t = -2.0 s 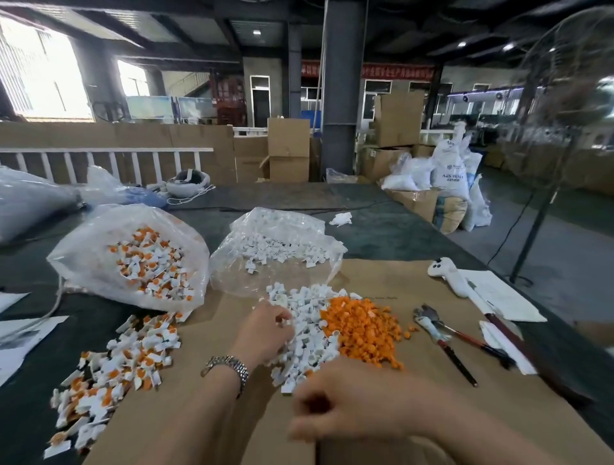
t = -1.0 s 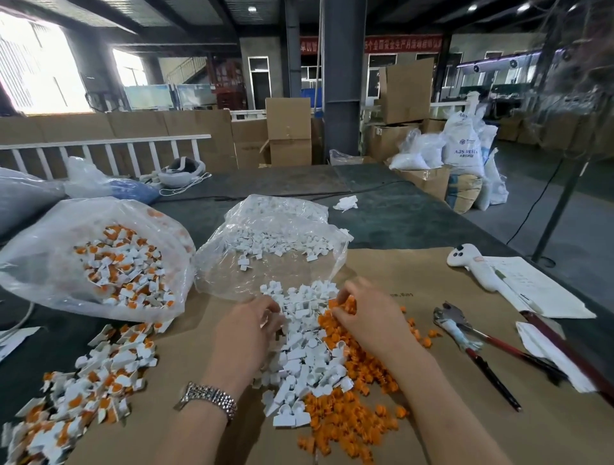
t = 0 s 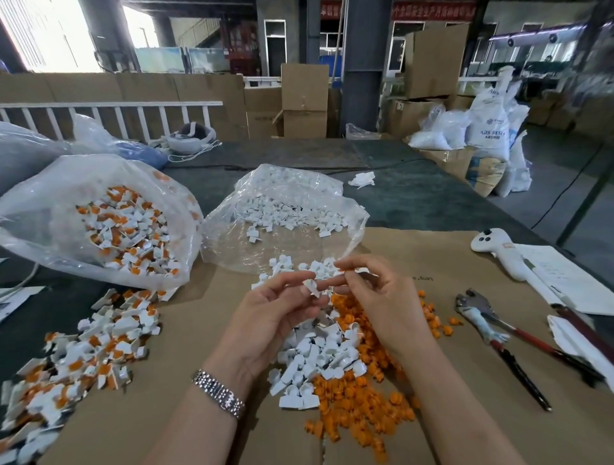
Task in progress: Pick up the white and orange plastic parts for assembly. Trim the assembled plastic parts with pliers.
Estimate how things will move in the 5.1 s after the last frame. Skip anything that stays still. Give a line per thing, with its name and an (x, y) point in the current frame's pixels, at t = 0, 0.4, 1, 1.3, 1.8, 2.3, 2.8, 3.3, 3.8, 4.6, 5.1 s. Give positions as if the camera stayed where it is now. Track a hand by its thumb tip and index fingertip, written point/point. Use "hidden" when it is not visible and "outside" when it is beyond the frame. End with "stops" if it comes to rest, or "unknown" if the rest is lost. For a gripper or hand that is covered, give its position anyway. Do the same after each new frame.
pliers with red and black handles: (507, 337) (507, 337) (507, 337) (507, 337) (507, 337) (507, 337) (500, 329) (373, 305) (344, 318) (356, 319) (347, 294)
small white plastic part: (311, 287) (312, 287) (315, 292) (318, 289) (313, 290) (309, 295) (311, 296) (292, 285) (294, 286) (301, 287) hidden
small orange plastic part: hidden (327, 285) (322, 286) (324, 283) (318, 286) (313, 292) (316, 293) (297, 281) (300, 284) (308, 286) hidden
left hand: (308, 293)/(316, 278) (311, 292)/(322, 281) (316, 291)/(318, 276) (315, 281)/(318, 275) (317, 290)/(312, 285) (312, 292)/(306, 295) (310, 296)/(306, 295) (300, 286)/(297, 283) (305, 285)/(300, 289) (302, 283)/(306, 287) (317, 293)/(319, 298)
right hand: (347, 273)/(339, 264) (334, 281)/(330, 274) (324, 284)/(327, 290) (325, 281)/(328, 290) (323, 285)/(320, 289) (332, 277)/(327, 293) (488, 321)/(494, 314) (344, 303)/(350, 320) (312, 307)/(328, 333) (329, 297)/(346, 331) (324, 286)/(339, 303)

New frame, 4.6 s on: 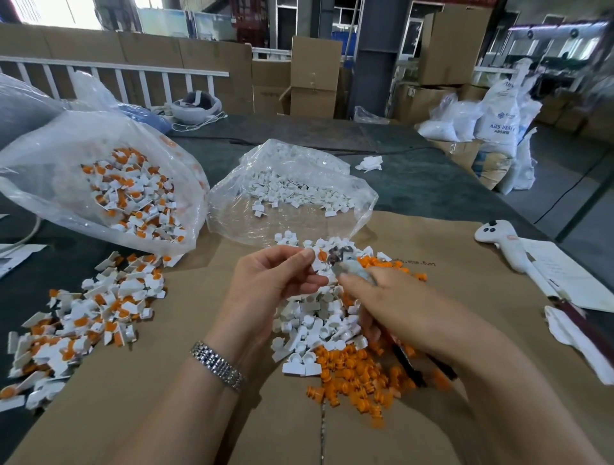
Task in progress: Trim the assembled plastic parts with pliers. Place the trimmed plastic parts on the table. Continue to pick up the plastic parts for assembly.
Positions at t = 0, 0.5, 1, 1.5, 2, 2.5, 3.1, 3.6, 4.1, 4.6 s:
pliers with red and black handles: (366, 292) (361, 267) (392, 259) (399, 279) (428, 288) stops
small white plastic part: (316, 257) hidden hidden hidden hidden (226, 282) stops
small orange plastic part: (322, 256) hidden hidden hidden hidden hidden (224, 289) stops
small white plastic part: hidden hidden hidden hidden hidden (316, 260) (326, 272) (324, 270) (318, 261) (323, 257)
small orange plastic part: hidden hidden hidden hidden hidden (348, 248) (331, 270) (328, 263) (328, 258) (332, 252)
left hand: (313, 256)/(316, 260) (326, 266)/(328, 271) (293, 258)/(300, 257) (231, 272)/(239, 258) (266, 276)/(260, 271) (311, 275)/(319, 258) (328, 277)/(331, 262) (316, 264)/(329, 252) (317, 266)/(328, 251) (320, 255)/(322, 245)
right hand: (339, 271)/(353, 305) (334, 260)/(347, 278) (360, 236)/(380, 262) (370, 265)/(394, 274) (353, 284)/(353, 278) (352, 248)/(354, 247) (336, 265)/(331, 261) (334, 261)/(331, 256) (330, 264)/(330, 251) (329, 256)/(334, 255)

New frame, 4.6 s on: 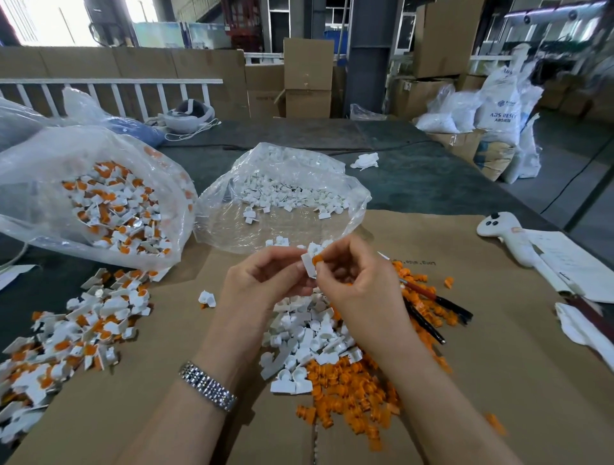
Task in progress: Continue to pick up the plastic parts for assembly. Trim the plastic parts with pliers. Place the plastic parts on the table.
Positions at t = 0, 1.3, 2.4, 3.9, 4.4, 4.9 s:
pliers with red and black handles: (414, 295) (404, 282) (338, 298) (445, 303) stops
small white plastic part: (309, 265) (297, 267) (288, 263) hidden hidden hidden
small orange plastic part: (318, 259) (301, 261) (294, 260) hidden hidden hidden
left hand: (305, 263)/(307, 252) (300, 264)/(299, 270) (290, 263)/(288, 271) (260, 297)/(266, 291) (289, 284)/(294, 273) (306, 281)/(316, 269)
right hand: (315, 264)/(320, 263) (385, 291)/(402, 295) (311, 293)/(337, 322) (336, 286)/(352, 283) (336, 268)/(338, 267) (320, 270)/(315, 268)

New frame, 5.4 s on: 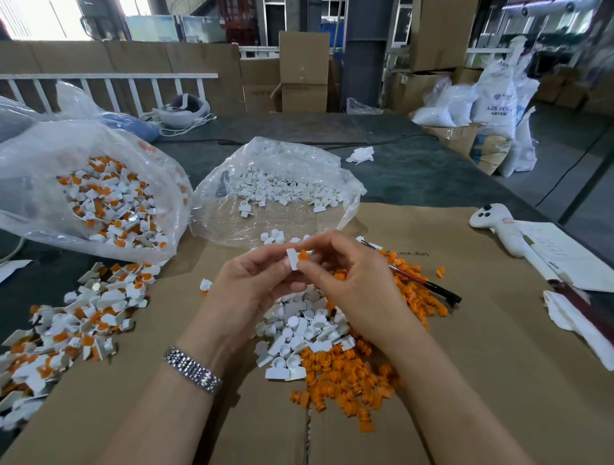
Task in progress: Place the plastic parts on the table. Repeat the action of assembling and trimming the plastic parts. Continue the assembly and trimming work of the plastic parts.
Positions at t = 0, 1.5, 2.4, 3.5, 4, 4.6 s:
pliers with red and black handles: (405, 276) (387, 274) (312, 281) (383, 249) (385, 271) (404, 284)
small white plastic part: (293, 258) (285, 260) (262, 243) hidden (152, 304) (152, 304)
small orange plastic part: (303, 256) (292, 260) (268, 242) hidden (152, 297) (152, 297)
left hand: (293, 264)/(305, 249) (292, 263)/(289, 254) (273, 244)/(266, 243) (211, 254)/(215, 241) (246, 272)/(251, 268) (285, 276)/(292, 261)
right hand: (302, 264)/(300, 248) (368, 277)/(388, 273) (304, 279)/(304, 299) (358, 243)/(383, 254) (355, 263)/(384, 262) (347, 288)/(335, 279)

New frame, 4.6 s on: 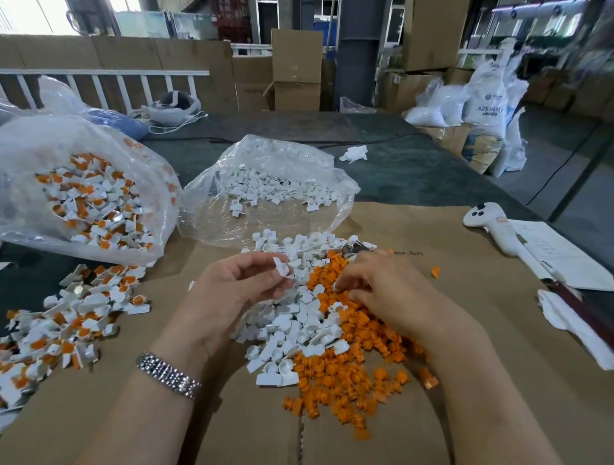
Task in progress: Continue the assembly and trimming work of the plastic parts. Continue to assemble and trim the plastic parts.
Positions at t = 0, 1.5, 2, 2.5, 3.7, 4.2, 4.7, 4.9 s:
pliers with red and black handles: (369, 255) (369, 255) (369, 255) (369, 255) (319, 281) (316, 287) (384, 258) (383, 268)
small white plastic part: (281, 267) (287, 259) (287, 265) (282, 270) (255, 245) (262, 252) (211, 249) (193, 248)
small orange plastic part: hidden (296, 257) (296, 262) (289, 267) (261, 245) (268, 251) (210, 251) (188, 251)
left hand: (276, 278)/(284, 262) (293, 258)/(292, 247) (288, 266)/(291, 263) (287, 272)/(285, 269) (266, 245)/(261, 246) (269, 251)/(265, 255) (203, 252)/(205, 246) (247, 295)/(239, 294)
right hand: (341, 289)/(329, 280) (305, 249)/(301, 257) (301, 270)/(295, 250) (320, 260)/(324, 237) (296, 279)/(305, 303) (286, 282)/(310, 308) (360, 252)/(383, 263) (358, 263)/(384, 260)

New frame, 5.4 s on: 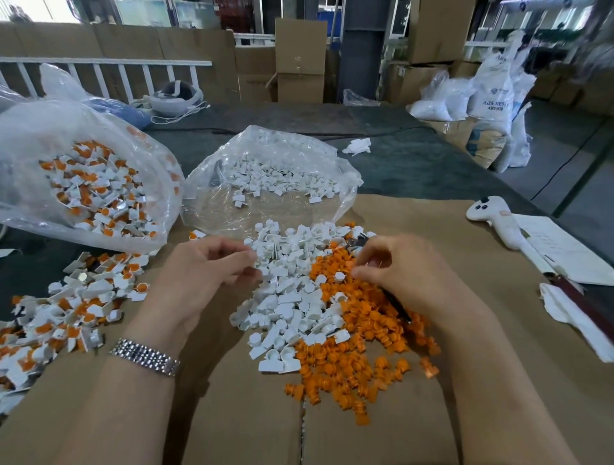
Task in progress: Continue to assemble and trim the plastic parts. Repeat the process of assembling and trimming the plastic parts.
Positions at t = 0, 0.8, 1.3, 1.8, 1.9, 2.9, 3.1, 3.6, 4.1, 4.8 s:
pliers with red and black handles: (382, 268) (382, 268) (382, 268) (382, 268) (382, 268) (382, 268) (382, 268) (382, 268) (389, 259) (327, 271)
small white plastic part: hidden (290, 253) (301, 258) (298, 253) (300, 254) (296, 251) (296, 255) (293, 258) (283, 249) (269, 232)
small orange plastic part: hidden (334, 246) (308, 253) (307, 253) (307, 254) (305, 250) (304, 255) (299, 255) (288, 244) (275, 230)
left hand: (256, 259)/(253, 256) (285, 265)/(289, 251) (299, 267)/(302, 254) (309, 259)/(302, 242) (311, 259)/(307, 244) (294, 249)/(302, 246) (298, 256)/(299, 254) (297, 257)/(294, 256) (287, 246)/(286, 245) (273, 233)/(269, 235)
right hand: (345, 271)/(354, 267) (351, 253)/(337, 251) (316, 251)/(311, 243) (312, 251)/(306, 245) (312, 251)/(308, 245) (307, 257)/(306, 240) (303, 261)/(306, 244) (342, 238)/(361, 224) (374, 262)/(391, 265) (309, 273)/(308, 295)

